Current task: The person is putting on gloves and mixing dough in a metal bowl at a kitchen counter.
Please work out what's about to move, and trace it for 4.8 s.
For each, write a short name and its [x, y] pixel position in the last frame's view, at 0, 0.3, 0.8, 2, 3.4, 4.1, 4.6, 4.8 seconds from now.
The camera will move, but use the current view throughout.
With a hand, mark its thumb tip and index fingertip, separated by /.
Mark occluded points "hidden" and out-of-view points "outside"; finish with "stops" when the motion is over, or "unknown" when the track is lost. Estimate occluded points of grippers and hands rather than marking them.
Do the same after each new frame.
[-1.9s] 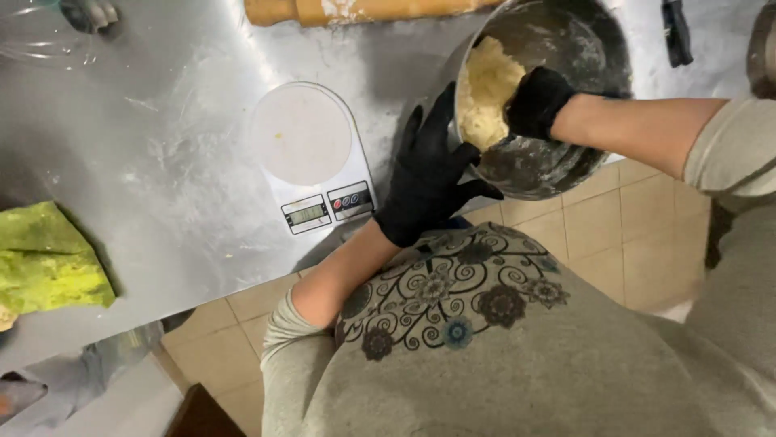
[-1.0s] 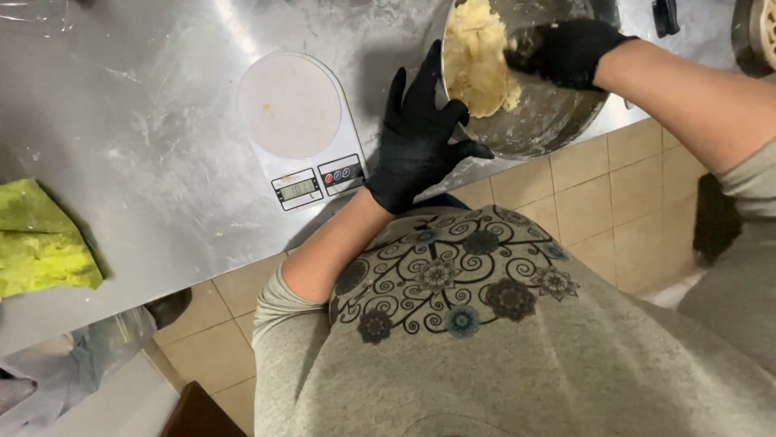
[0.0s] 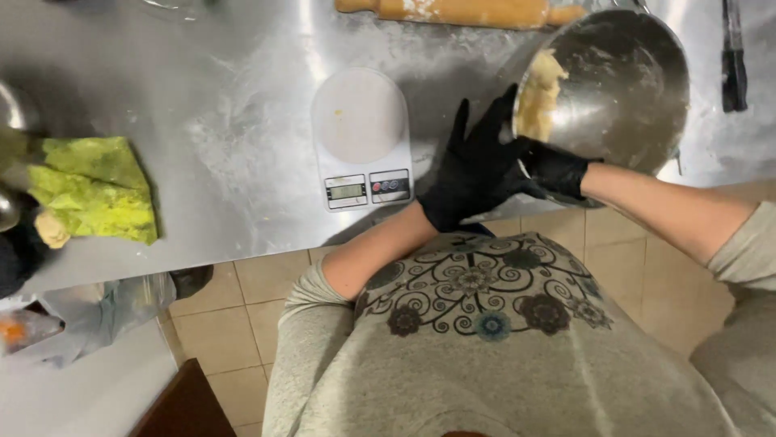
metal mixing bowl: [599, 107] [584, 119] [584, 120] [579, 112] [569, 119] [578, 120] [591, 125] [598, 132]
pale yellow dough: [538, 97] [514, 113] [495, 116] [509, 120] [517, 144] [525, 144] [529, 154] [535, 164]
left hand: [529, 169]/[521, 121] [520, 190]/[505, 144] [515, 192]/[499, 148] [513, 186]/[494, 154] [507, 187]/[494, 151] [511, 186]/[499, 155] [524, 204]/[523, 154] [527, 199]/[520, 152]
right hand: [509, 155]/[497, 157] [540, 139]/[534, 121] [522, 100]/[507, 97] [523, 153]/[517, 134] [553, 156]/[538, 119] [545, 177]/[563, 144] [529, 160]/[523, 141] [533, 149]/[524, 135]

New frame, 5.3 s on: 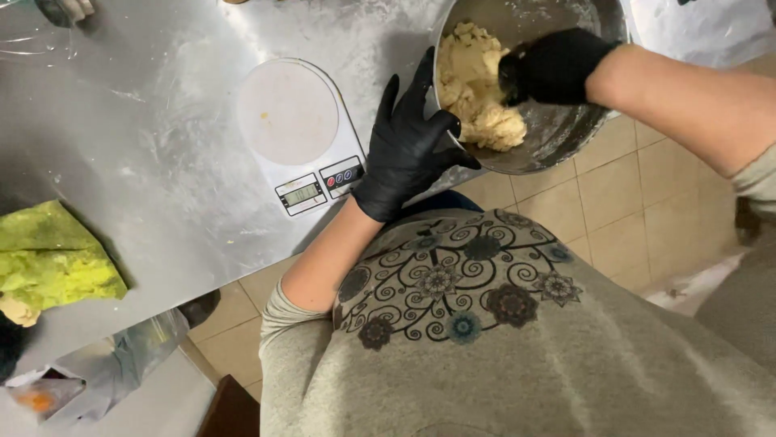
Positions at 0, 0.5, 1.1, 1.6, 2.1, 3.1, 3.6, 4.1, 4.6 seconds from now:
metal mixing bowl: [531, 75] [549, 79] [529, 78] [547, 80] [540, 77] [528, 69] [512, 85] [515, 85] [520, 75]
pale yellow dough: [475, 87] [489, 98] [476, 80] [492, 70] [489, 72] [483, 56] [498, 57] [491, 93] [480, 89]
left hand: [467, 156]/[449, 125] [489, 174]/[481, 127] [476, 160]/[462, 113] [485, 168]/[477, 123] [482, 167]/[464, 132] [479, 166]/[451, 121] [461, 150]/[420, 55] [461, 175]/[442, 82] [458, 167]/[443, 119]
right hand: [507, 89]/[491, 81] [496, 109]/[499, 96] [504, 100]/[503, 92] [496, 103]/[504, 102] [512, 103]/[513, 85] [497, 82]/[491, 65] [494, 0]/[493, 2] [445, 123]/[436, 102] [504, 118]/[503, 103]

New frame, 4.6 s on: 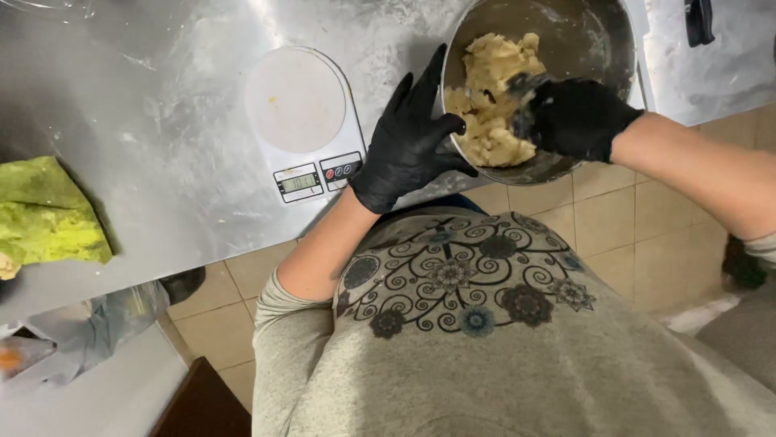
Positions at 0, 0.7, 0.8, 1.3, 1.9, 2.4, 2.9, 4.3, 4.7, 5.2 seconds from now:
metal mixing bowl: [540, 85] [525, 85] [525, 84] [534, 89] [491, 130] [545, 112] [553, 79] [312, 354] [283, 415] outside
pale yellow dough: [495, 100] [496, 148] [488, 104] [484, 129] [489, 128] [496, 94] [500, 80] [379, 241] [411, 199] [243, 403]
left hand: [473, 170]/[462, 123] [466, 156]/[469, 110] [468, 157]/[465, 114] [471, 151]/[456, 129] [491, 162]/[482, 118] [480, 147]/[468, 103] [490, 163]/[469, 116] [464, 145]/[458, 104] [473, 161]/[455, 103] [551, 144]/[545, 84]
right hand: [516, 128]/[516, 114] [465, 125]/[462, 105] [475, 145]/[470, 134] [508, 136]/[497, 117] [498, 103]/[495, 74] [516, 85]/[523, 63] [512, 66]/[527, 26] [511, 75]/[498, 74] [518, 96]/[500, 82] unknown

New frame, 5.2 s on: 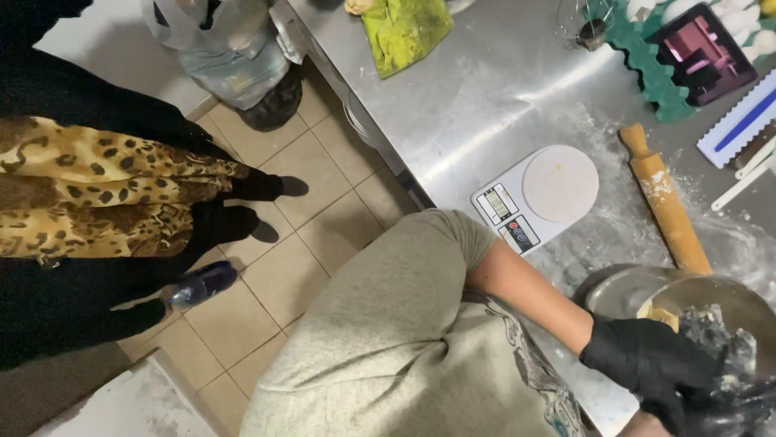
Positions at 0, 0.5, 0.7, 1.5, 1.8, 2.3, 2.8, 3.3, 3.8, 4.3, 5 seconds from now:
metal mixing bowl: [697, 340] [697, 340] [697, 340] [697, 340] outside outside [769, 309] [725, 314] [752, 316] [719, 329] [714, 355]
pale yellow dough: [661, 318] [661, 318] [661, 318] [661, 318] outside [730, 326] [712, 317] [712, 288] [690, 294] [676, 301] [686, 315]
left hand: [683, 420]/[719, 392] [708, 371]/[711, 359] [709, 375]/[726, 356] [650, 334]/[667, 312] [657, 285]/[667, 239] [685, 294]/[708, 259] [657, 295]/[688, 263] [638, 268]/[672, 247] [659, 283]/[702, 257] [654, 284]/[699, 261] [661, 304]/[718, 278]

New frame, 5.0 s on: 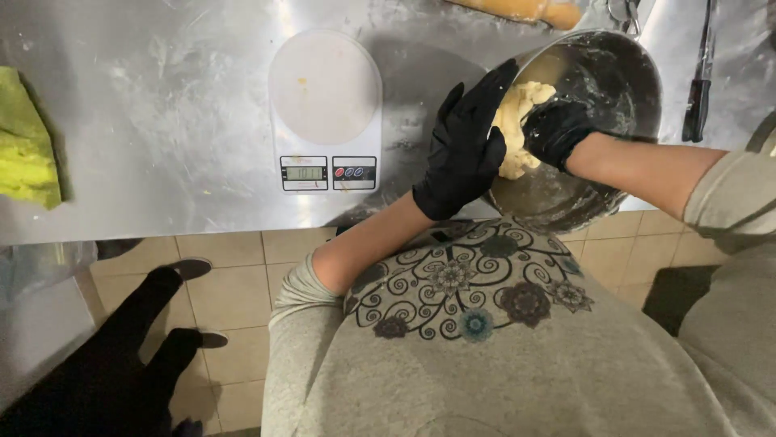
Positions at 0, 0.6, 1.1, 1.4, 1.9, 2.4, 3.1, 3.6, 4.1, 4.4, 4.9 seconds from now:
metal mixing bowl: [570, 131] [523, 98] [523, 98] [523, 98] [523, 98] [523, 98] [523, 98] [523, 98] [503, 93] [516, 107] [529, 108]
pale yellow dough: [518, 126] [473, 97] [479, 135] [497, 124] [476, 73] [470, 134] [497, 109] [456, 111] [463, 108] [470, 115] [494, 136]
left hand: [494, 134]/[505, 69] [420, 82]/[371, 19] unknown
right hand: [508, 134]/[510, 120] [500, 144]/[502, 98] [484, 134]/[481, 111] [506, 134]/[496, 110] [495, 114]/[507, 87] [486, 115]/[497, 80] [502, 122]/[513, 91] [451, 108]/[459, 91] [475, 93]/[476, 56] [485, 88]/[482, 42] [451, 98]/[444, 75]

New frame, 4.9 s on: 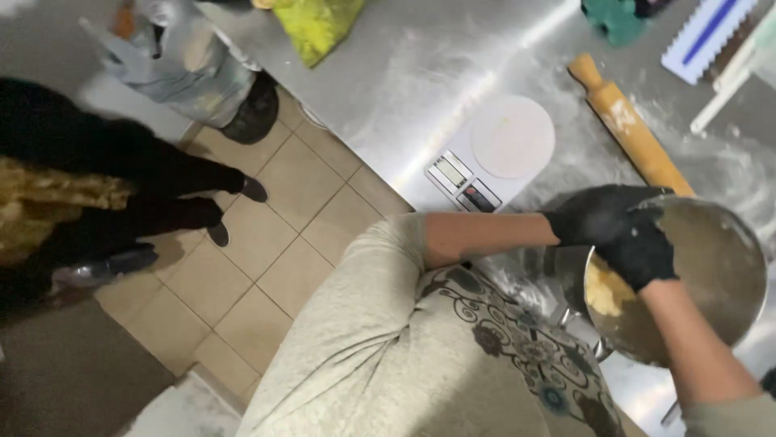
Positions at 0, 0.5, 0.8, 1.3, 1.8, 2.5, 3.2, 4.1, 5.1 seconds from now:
metal mixing bowl: [671, 282] [673, 273] [661, 282] [693, 274] [683, 265] [692, 275] [693, 267] [692, 269] [684, 270]
pale yellow dough: [609, 282] [624, 268] [613, 283] [643, 290] [636, 268] [629, 261] [623, 255] stops
left hand: [648, 210]/[664, 184] [660, 220]/[669, 174] [648, 216]/[666, 191] [668, 205]/[682, 182] [669, 199]/[680, 175] [675, 227]/[687, 184] [652, 204]/[672, 183] [648, 213]/[661, 186] [643, 217]/[659, 189]
right hand: [599, 230]/[604, 211] [639, 232]/[647, 208] [611, 224]/[612, 201] [630, 243]/[632, 231] [651, 294]/[645, 271] [622, 260]/[617, 243] [597, 260]/[607, 244] [604, 248]/[624, 235] [609, 258]/[623, 252]

